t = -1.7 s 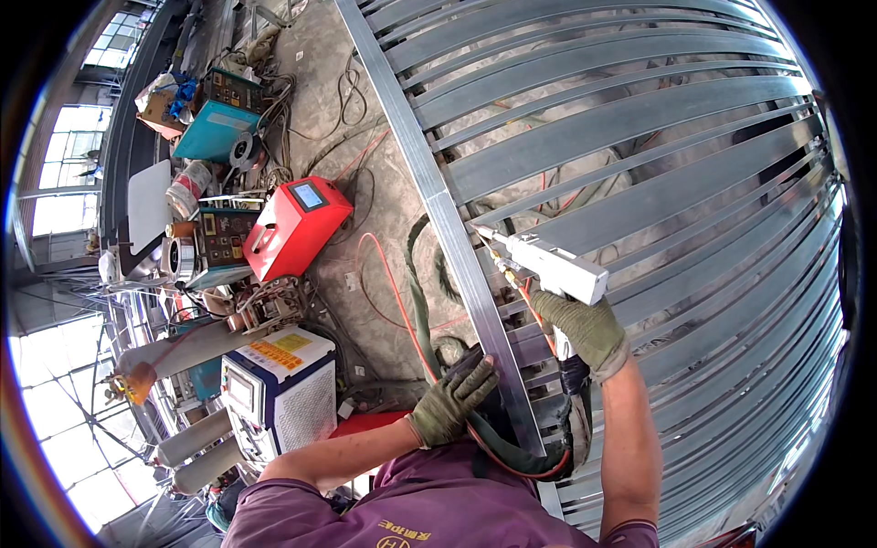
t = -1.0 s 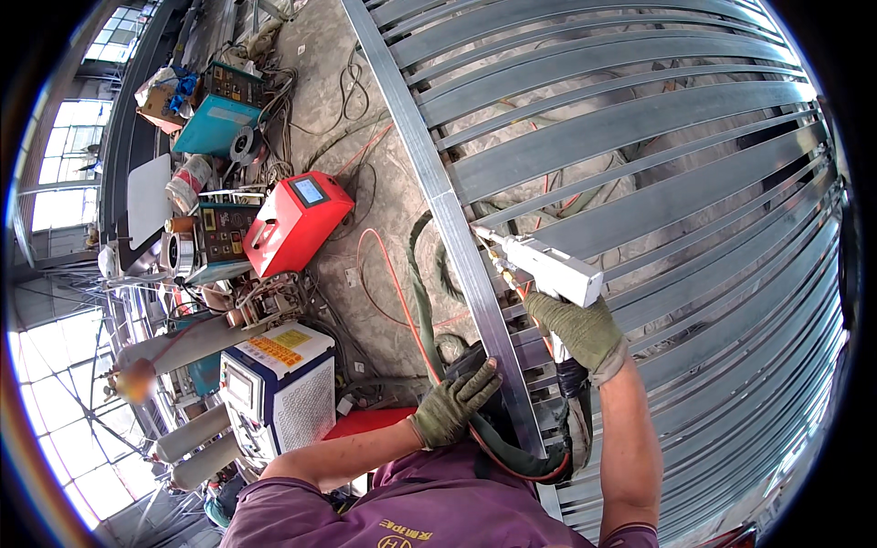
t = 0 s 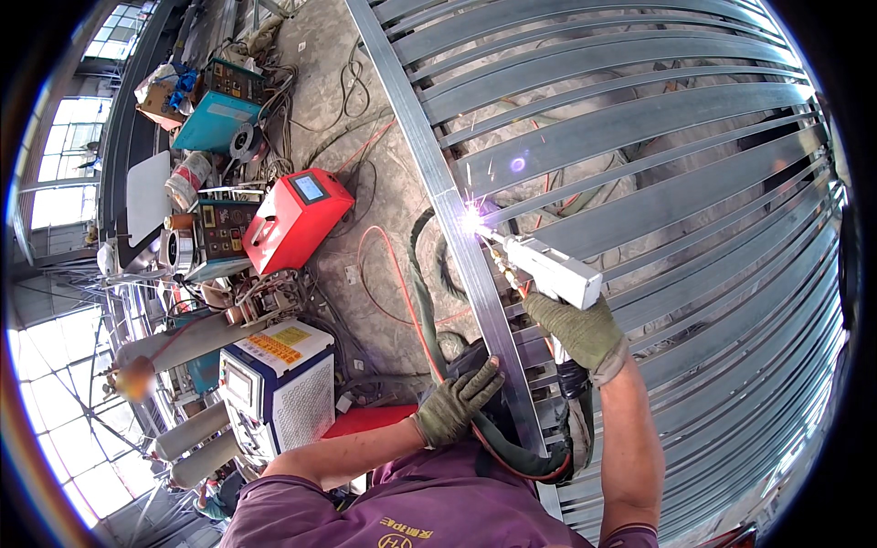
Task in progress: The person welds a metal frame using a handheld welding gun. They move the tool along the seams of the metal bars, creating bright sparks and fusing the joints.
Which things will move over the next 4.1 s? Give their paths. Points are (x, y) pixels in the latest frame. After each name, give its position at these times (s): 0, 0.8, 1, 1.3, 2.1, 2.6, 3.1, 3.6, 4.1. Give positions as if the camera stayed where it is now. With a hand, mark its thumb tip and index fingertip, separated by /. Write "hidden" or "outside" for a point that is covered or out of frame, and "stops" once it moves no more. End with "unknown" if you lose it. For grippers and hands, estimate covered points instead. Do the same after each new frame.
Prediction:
white handheld laser welding gun: (552, 271) (555, 276) (554, 277) (556, 281) (570, 300) (565, 302) stops
right hand: (530, 303)/(531, 277) (531, 308)/(532, 283) (532, 309)/(532, 284) (534, 311)/(534, 286) (548, 331)/(550, 302) (541, 332)/(544, 301) stops

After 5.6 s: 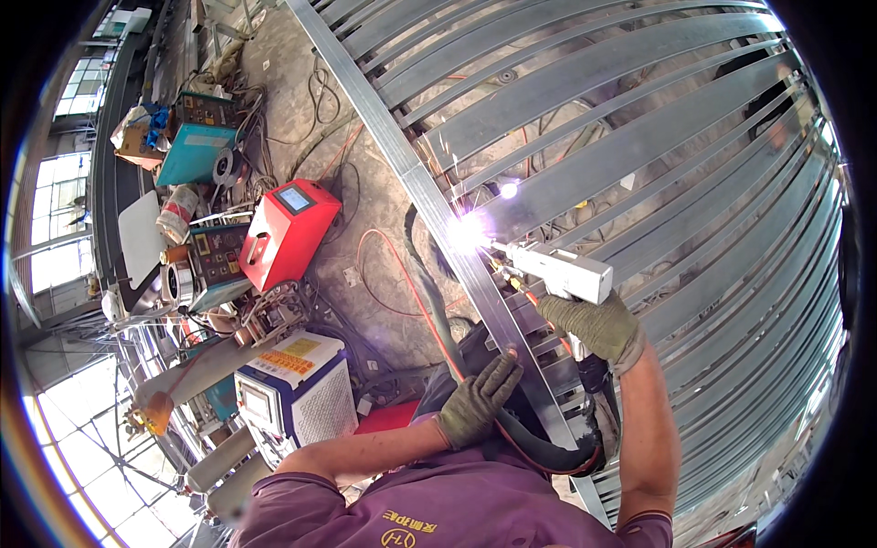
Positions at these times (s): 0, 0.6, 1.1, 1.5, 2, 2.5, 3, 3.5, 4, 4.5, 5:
white handheld laser welding gun: (562, 273) (565, 276) (567, 280) (566, 282) (568, 285) (570, 288) (572, 291) (573, 294) (592, 299) (584, 306) (582, 308)
left hand: (505, 407)/(519, 367) (503, 407)/(525, 372) (505, 410)/(526, 374) (506, 411)/(528, 376) (507, 414)/(530, 380) (509, 420)/(531, 383) (510, 418)/(533, 385) (511, 422)/(533, 388) (511, 428)/(538, 402) (514, 450)/(542, 412) (513, 450)/(544, 410)
right hand: (543, 305)/(541, 279) (545, 309)/(544, 287) (546, 312)/(545, 290) (547, 316)/(546, 283) (547, 316)/(546, 286) (548, 317)/(549, 292) (550, 321)/(551, 291) (552, 323)/(553, 294) (570, 331)/(571, 294) (564, 341)/(566, 305) (561, 344)/(562, 311)

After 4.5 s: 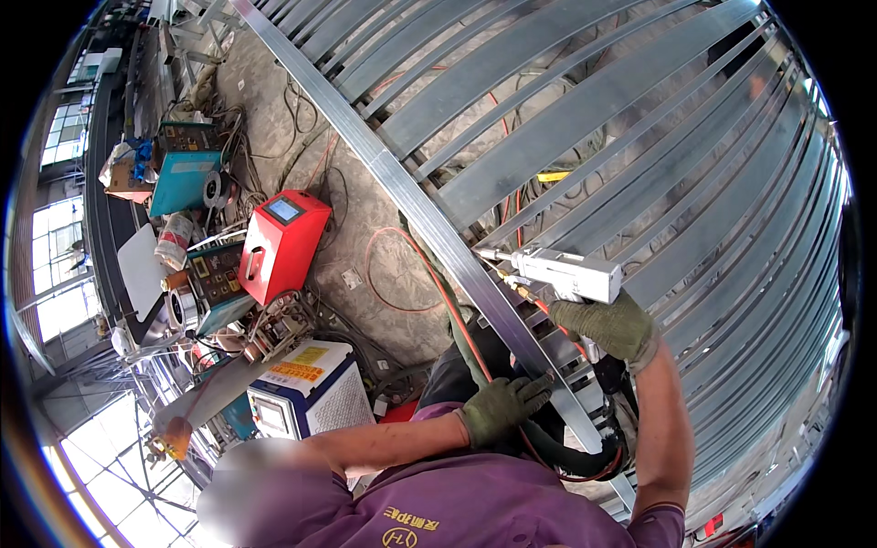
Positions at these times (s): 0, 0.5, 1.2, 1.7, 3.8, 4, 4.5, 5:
white handheld laser welding gun: (570, 275) (568, 277) (570, 281) (571, 284) (586, 304) stops
left hand: (522, 434)/(547, 392) (521, 434)/(549, 390) (520, 438)/(550, 392) (524, 420)/(549, 393) (538, 424)/(555, 409) stops
right hand: (553, 314)/(551, 276) (550, 318)/(548, 283) (550, 321)/(550, 284) (552, 322)/(552, 283) (570, 340)/(569, 303) (568, 344)/(569, 305) (568, 346)/(572, 308) (569, 350)/(575, 313)

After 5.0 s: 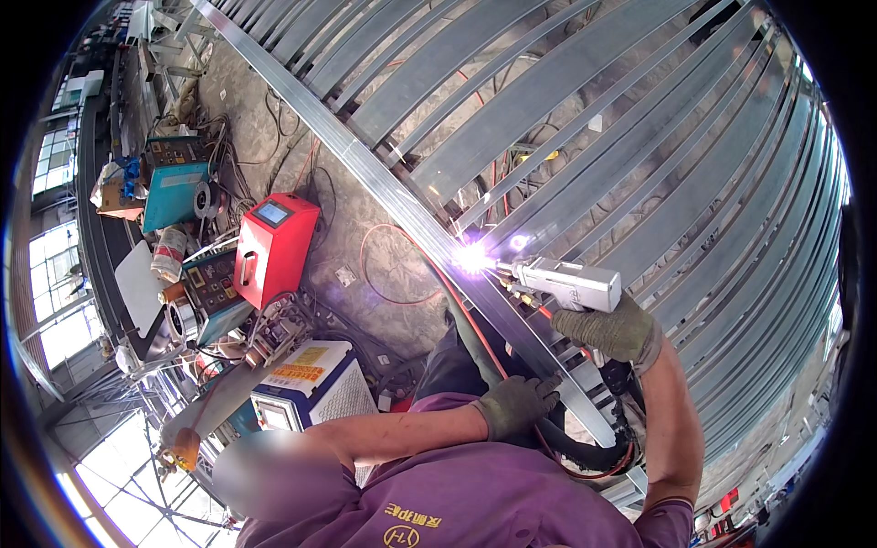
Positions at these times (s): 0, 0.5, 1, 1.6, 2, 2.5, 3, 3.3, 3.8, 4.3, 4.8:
white handheld laser welding gun: (570, 285) (571, 287) (574, 290) (576, 293) (577, 295) (577, 297) (578, 298) (580, 299) stops
right hand: (552, 328)/(558, 291) (555, 329)/(557, 292) (557, 328)/(556, 293) (558, 332)/(556, 293) (560, 336)/(559, 293) (561, 335)/(557, 291) (563, 340)/(562, 298) (566, 340)/(565, 299) (566, 339)/(565, 302) (568, 342)/(567, 309) (568, 342)/(565, 302)

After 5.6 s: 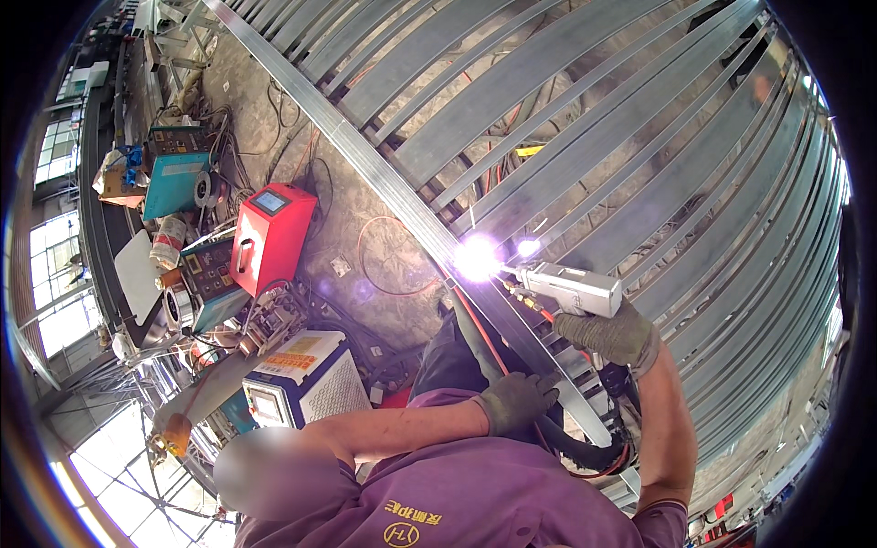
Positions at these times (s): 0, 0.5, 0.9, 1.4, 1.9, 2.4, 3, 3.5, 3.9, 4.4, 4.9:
white handheld laser welding gun: (571, 290) (582, 289) (589, 303) (583, 303) (582, 301) (583, 302) (584, 306) (585, 306) (586, 307) (587, 308) (621, 305)
right hand: (556, 329)/(555, 295) (566, 326)/(566, 293) (573, 339)/(572, 306) (569, 340)/(569, 315) (569, 342)/(568, 310) (569, 343)/(567, 312) (570, 342)/(567, 312) (572, 344)/(570, 314) (573, 347)/(571, 311) (574, 348)/(573, 312) (603, 343)/(601, 307)

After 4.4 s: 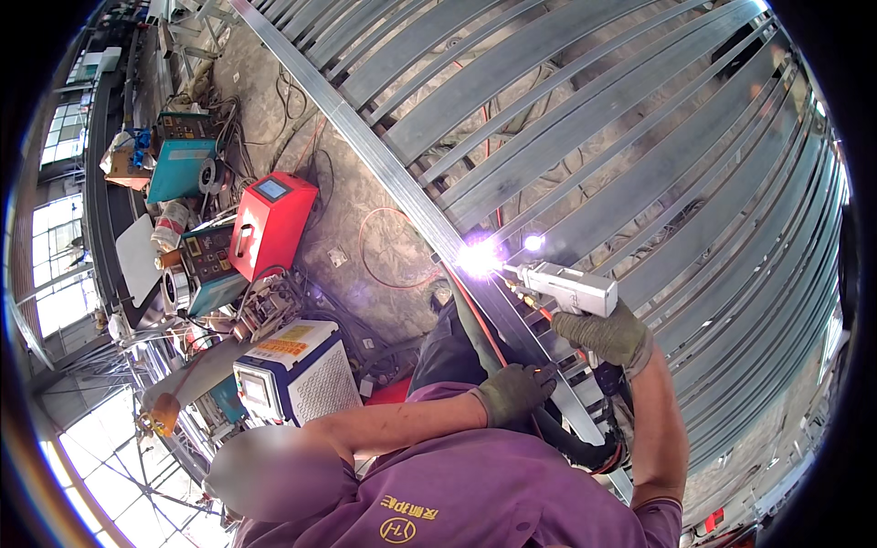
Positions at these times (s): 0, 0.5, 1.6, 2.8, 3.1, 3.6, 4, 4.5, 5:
white handheld laser welding gun: (570, 289) (604, 287) (572, 285) (565, 290) (566, 291) (569, 293) (570, 296) (569, 296) (597, 304)
left hand: (532, 397)/(547, 383) (530, 400)/(545, 382) (526, 404)/(540, 389) (527, 403)/(539, 390) (526, 403)/(541, 388) (525, 402)/(543, 387) (526, 402)/(544, 386) (528, 401)/(543, 388) (541, 413)/(549, 406)
right hand: (555, 327)/(556, 294) (585, 323)/(585, 289) (555, 319)/(556, 291) (547, 326)/(553, 297) (549, 325)/(552, 298) (552, 329)/(554, 296) (551, 332)/(554, 304) (552, 332)/(557, 305) (581, 337)/(582, 311)

